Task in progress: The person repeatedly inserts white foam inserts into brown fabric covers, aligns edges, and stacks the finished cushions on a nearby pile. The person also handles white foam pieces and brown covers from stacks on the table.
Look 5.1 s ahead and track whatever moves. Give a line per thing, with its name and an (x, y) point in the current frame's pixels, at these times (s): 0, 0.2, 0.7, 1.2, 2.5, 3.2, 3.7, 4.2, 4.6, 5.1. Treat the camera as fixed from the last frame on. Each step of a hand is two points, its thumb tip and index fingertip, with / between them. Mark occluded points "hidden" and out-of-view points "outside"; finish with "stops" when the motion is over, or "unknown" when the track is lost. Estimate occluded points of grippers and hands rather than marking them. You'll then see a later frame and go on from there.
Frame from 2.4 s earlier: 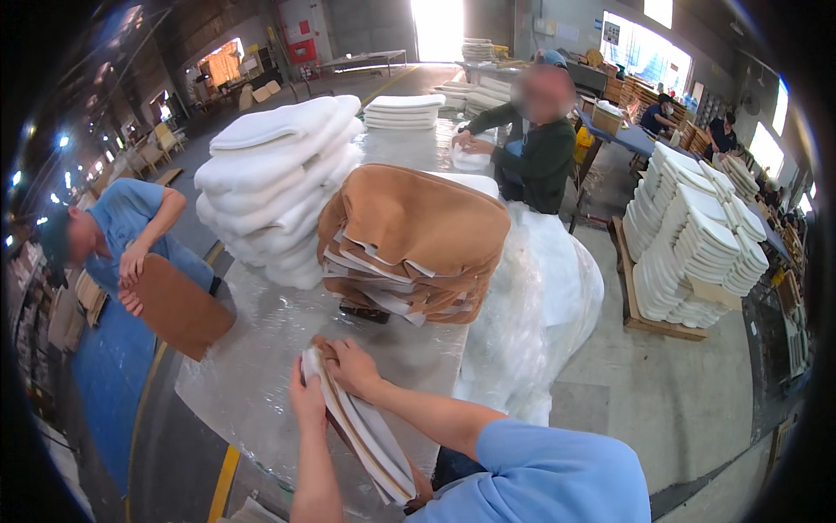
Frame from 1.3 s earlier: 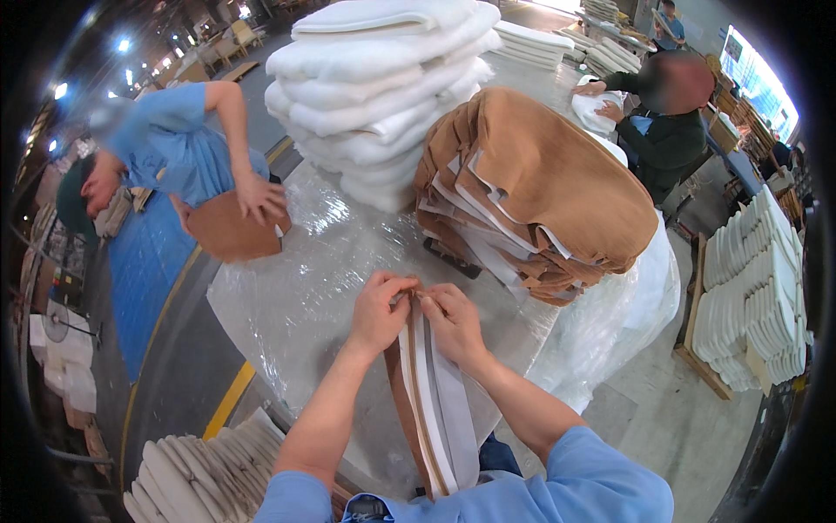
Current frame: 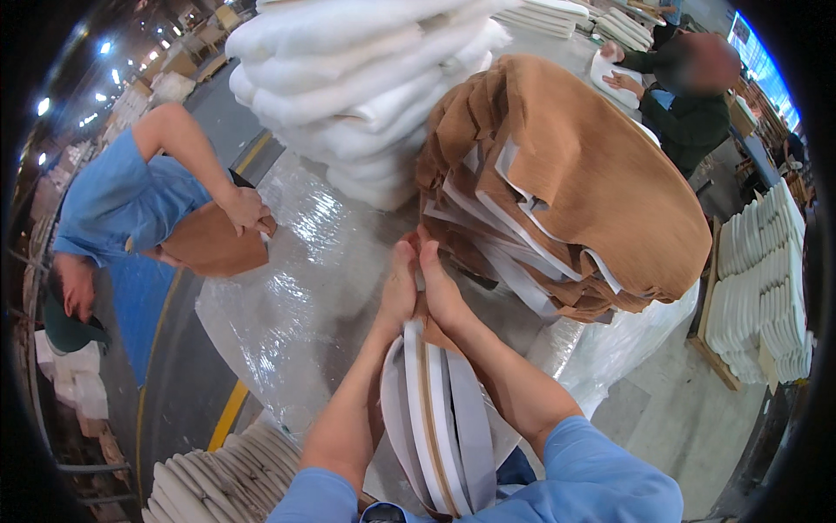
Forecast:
brown fabric-covered foam cushion: (434, 399) (434, 405) (441, 411) (437, 411) (417, 415) (392, 440) (407, 460) (444, 437) (463, 444) (444, 435)
left hand: (399, 242)/(413, 233) (403, 259)/(414, 239) (406, 310)/(413, 281) (417, 314)/(426, 292) (345, 306)/(358, 302) (256, 425)/(272, 407) (328, 514)/(321, 492) outside/(402, 484) outside/(433, 476) (399, 350)/(397, 324)
right hand: (428, 239)/(414, 229) (395, 265)/(412, 225) (434, 346)/(440, 298) (426, 316)/(434, 317) (370, 308)/(362, 292) (525, 415)/(504, 399) (506, 361)/(479, 342) (468, 323)/(462, 293) (439, 307)/(433, 294) (403, 332)/(399, 315)

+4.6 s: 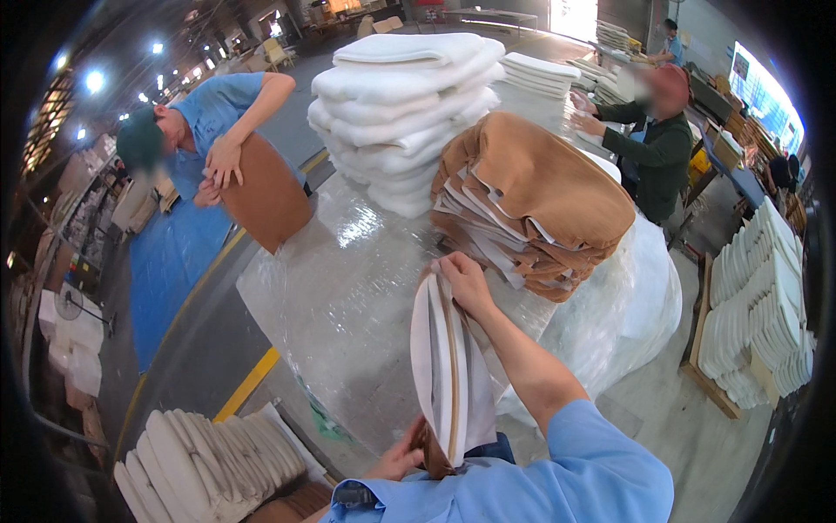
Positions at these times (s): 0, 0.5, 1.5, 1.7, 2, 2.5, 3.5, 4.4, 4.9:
brown fabric-covered foam cushion: (449, 370) (436, 365) (417, 335) (414, 328) (418, 333) (412, 326) (414, 319) (422, 314) (412, 320)
left hand: (425, 452)/(423, 410) (409, 288)/(410, 277) (399, 285)/(403, 276) (354, 274)/(370, 264) (382, 246)/(385, 236) (365, 254)/(381, 251) (398, 291)/(402, 279) (404, 288)/(407, 281) (392, 248)/(401, 256)
right hand: (439, 264)/(436, 259) (414, 279)/(412, 270) (413, 281)/(412, 280) (437, 236)/(416, 254) (414, 226)/(393, 230) (410, 254)/(404, 237) (408, 279)/(410, 276) (402, 212)/(382, 232) (404, 225)/(389, 219)

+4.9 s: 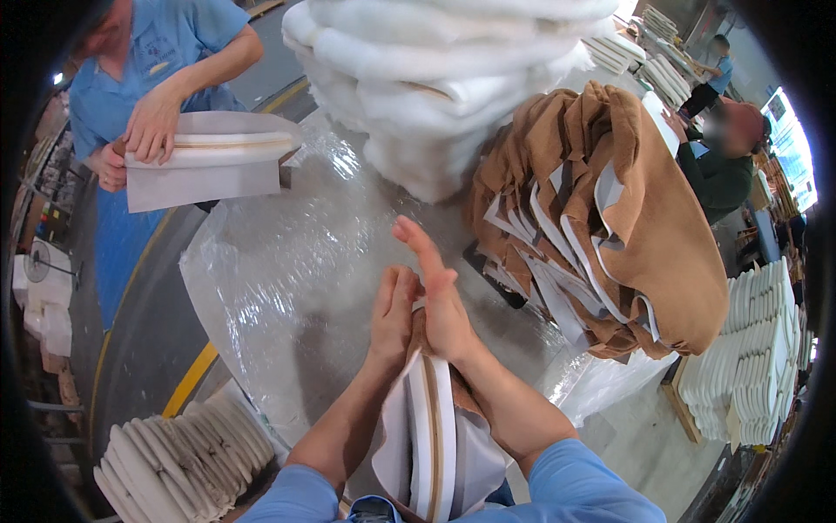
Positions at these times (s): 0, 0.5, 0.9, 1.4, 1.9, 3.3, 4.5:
brown fabric-covered foam cushion: (436, 421) (432, 429) (439, 435) (441, 434) (462, 418) (428, 451) (450, 480)
left hand: (403, 271)/(416, 282) (398, 353)/(400, 307) (400, 355)/(401, 328) (410, 368)/(411, 349) (386, 465)/(386, 468) (291, 464)/(305, 454) (423, 451)/(405, 444)
right hand: (449, 271)/(406, 224) (432, 351)/(428, 281) (413, 343)/(413, 335) (433, 325)/(425, 328) (474, 300)/(459, 290) (559, 394)/(520, 396) (492, 407)/(490, 405)

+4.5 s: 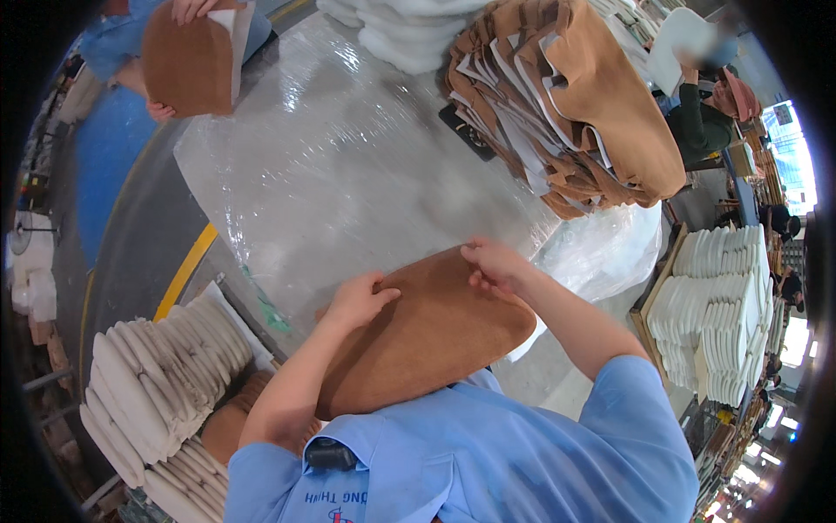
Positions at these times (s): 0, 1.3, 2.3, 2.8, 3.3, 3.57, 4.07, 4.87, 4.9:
brown fabric-covered foam cushion: (425, 329) (405, 318) (386, 348) (401, 348) (412, 345) (414, 348) stops
left hand: (398, 291)/(380, 291) (270, 357)/(302, 347) (384, 393)/(383, 377) (393, 352)/(384, 323) (395, 311)/(383, 285) (402, 292)/(388, 289) (395, 286)/(380, 289) (388, 359)/(383, 339) (390, 363)/(384, 338)
right hand: (464, 250)/(462, 252) (532, 258)/(494, 267) (394, 340)/(384, 310) (409, 337)/(404, 311) (439, 287)/(441, 279) (433, 284)/(439, 278) (427, 282)/(429, 280) (421, 376)/(418, 343) (420, 372)/(417, 339)

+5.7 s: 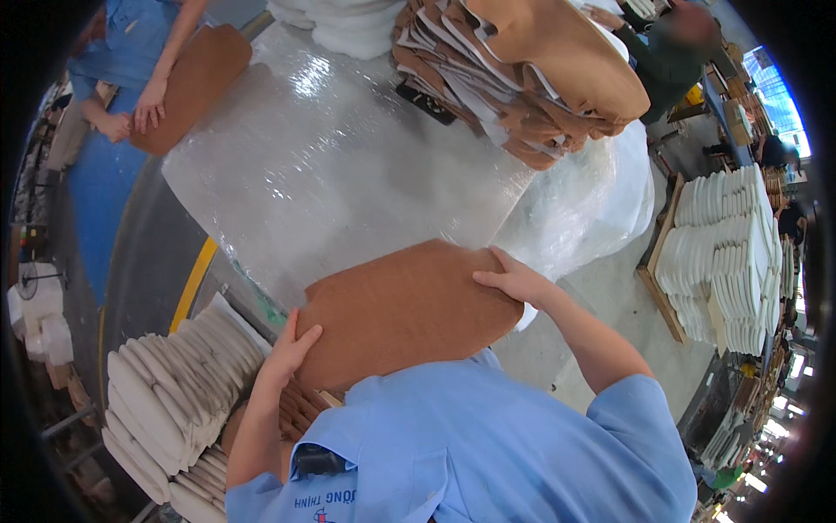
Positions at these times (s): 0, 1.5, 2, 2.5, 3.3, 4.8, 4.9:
brown fabric-covered foam cushion: (405, 311) (381, 257) (374, 235) (371, 236) (372, 234) (383, 259) (391, 261)
left hand: (321, 326)/(299, 309) (274, 259)/(267, 260) (371, 263)/(348, 230) (327, 226)/(305, 205) (301, 221)/(285, 206) (264, 321)/(283, 314) (267, 317)/(292, 313)
right hand: (476, 277)/(494, 252) (453, 177)/(455, 173) (396, 239)/(398, 197) (398, 238)/(399, 196) (415, 156)/(427, 149) (463, 145)/(449, 170) (465, 148)/(452, 176)

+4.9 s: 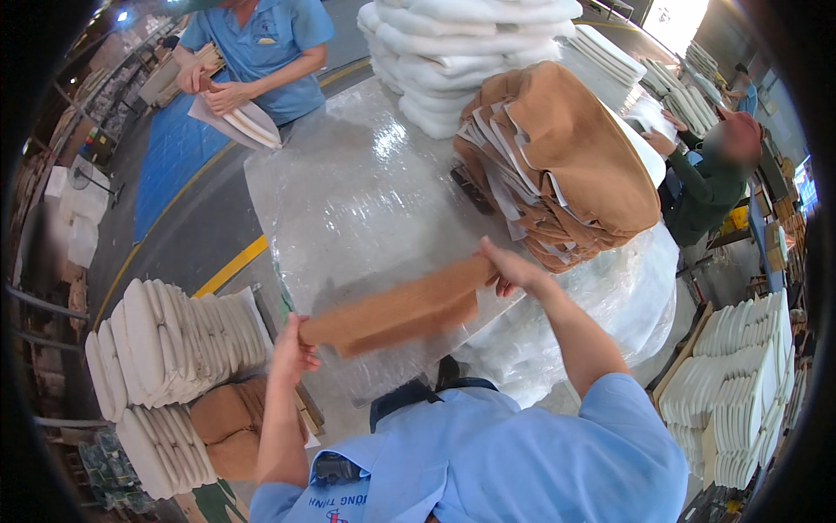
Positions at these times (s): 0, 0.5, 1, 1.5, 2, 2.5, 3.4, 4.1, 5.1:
brown fabric-covered foam cushion: (398, 307) (402, 309) (396, 302) (396, 304) (399, 307) (402, 307) (383, 310) (402, 334) (409, 331)
left hand: (286, 310)/(307, 319) (296, 311)/(316, 318) (314, 357)/(297, 332) (398, 315)/(384, 285) (405, 316)/(388, 286) (356, 300)/(343, 280) (320, 329)/(328, 330) (406, 330)/(386, 300) (336, 338)/(323, 344)
right hand: (484, 234)/(474, 257) (480, 239)/(472, 264) (486, 275)/(488, 244) (412, 312)/(410, 278) (413, 319)/(412, 284) (436, 286)/(443, 249) (442, 230)/(441, 245) (473, 281)/(470, 268) (461, 260)/(475, 246)

